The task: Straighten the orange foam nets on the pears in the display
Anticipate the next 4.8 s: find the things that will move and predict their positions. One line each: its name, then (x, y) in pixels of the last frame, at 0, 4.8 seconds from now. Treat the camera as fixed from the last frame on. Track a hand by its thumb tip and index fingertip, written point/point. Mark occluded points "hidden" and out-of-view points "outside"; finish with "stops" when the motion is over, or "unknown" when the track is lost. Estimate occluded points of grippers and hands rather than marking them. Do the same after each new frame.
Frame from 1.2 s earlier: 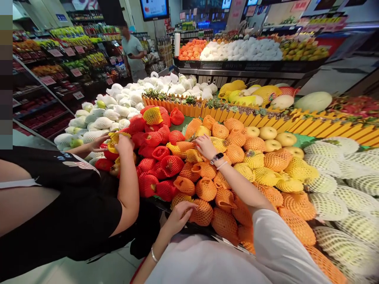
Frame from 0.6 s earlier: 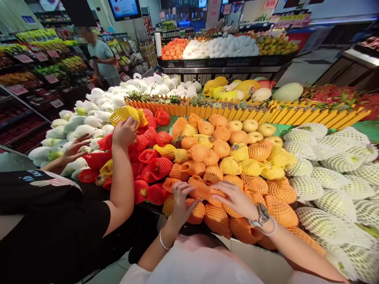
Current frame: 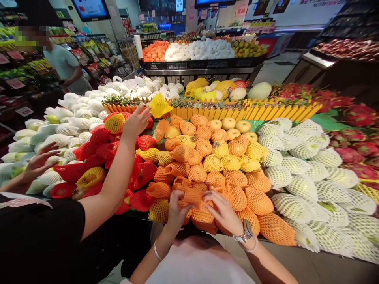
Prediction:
orange foam net: (193, 194) (188, 205)
left hand: (190, 201)/(186, 197) (125, 204)/(133, 199)
right hand: (206, 203)/(204, 203) (204, 217)/(191, 195)

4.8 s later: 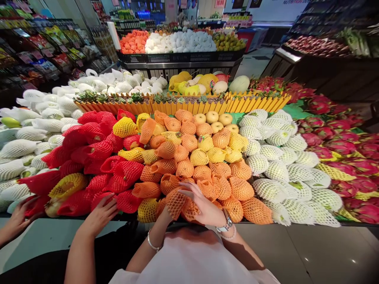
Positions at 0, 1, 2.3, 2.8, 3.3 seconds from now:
orange foam net: (177, 202) (177, 205) hidden hidden (155, 211)
round yellow pear: (200, 119) (200, 119) (200, 119) (204, 115) (207, 111)
left hand: (111, 210)/(120, 204) (139, 142)/(149, 145) unknown
right hand: (191, 213)/(177, 193) (190, 192)/(185, 180) (199, 134)/(198, 138) (196, 125)/(199, 117) (200, 118)/(212, 104)

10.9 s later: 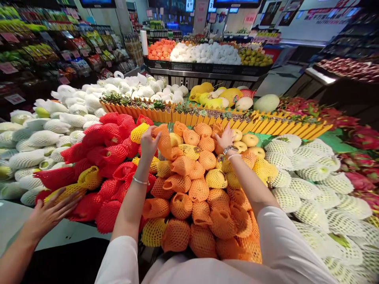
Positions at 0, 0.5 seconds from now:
orange foam net: (218, 132) (225, 134)
round yellow pear: (219, 133) (226, 136)
orange foam net: (163, 140) (193, 158)
left hand: (162, 132)/(159, 128) (175, 160)/(175, 158)
right hand: (214, 135)/(226, 124) (208, 177)/(206, 174)

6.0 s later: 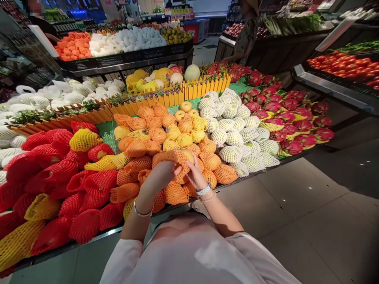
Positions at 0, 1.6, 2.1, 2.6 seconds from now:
orange foam net: (174, 161) (177, 169) (181, 170) (182, 160)
round yellow pear: (186, 157) (180, 163) (183, 166) (183, 159)
left hand: (177, 166)/(174, 171) (171, 167)/(168, 164) (163, 162)/(164, 165) (171, 156)/(168, 150)
right hand: (185, 160)/(187, 150) (186, 160)/(180, 150) (194, 157)/(175, 164) (192, 152)/(182, 154)

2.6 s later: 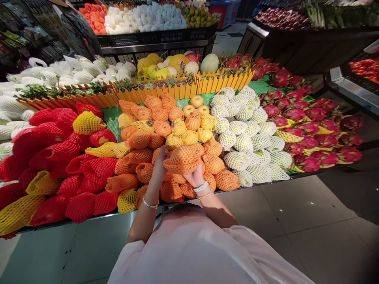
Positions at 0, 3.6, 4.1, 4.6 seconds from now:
orange foam net: (182, 159) hidden hidden (156, 165)
round yellow pear: (184, 159) hidden hidden (156, 165)

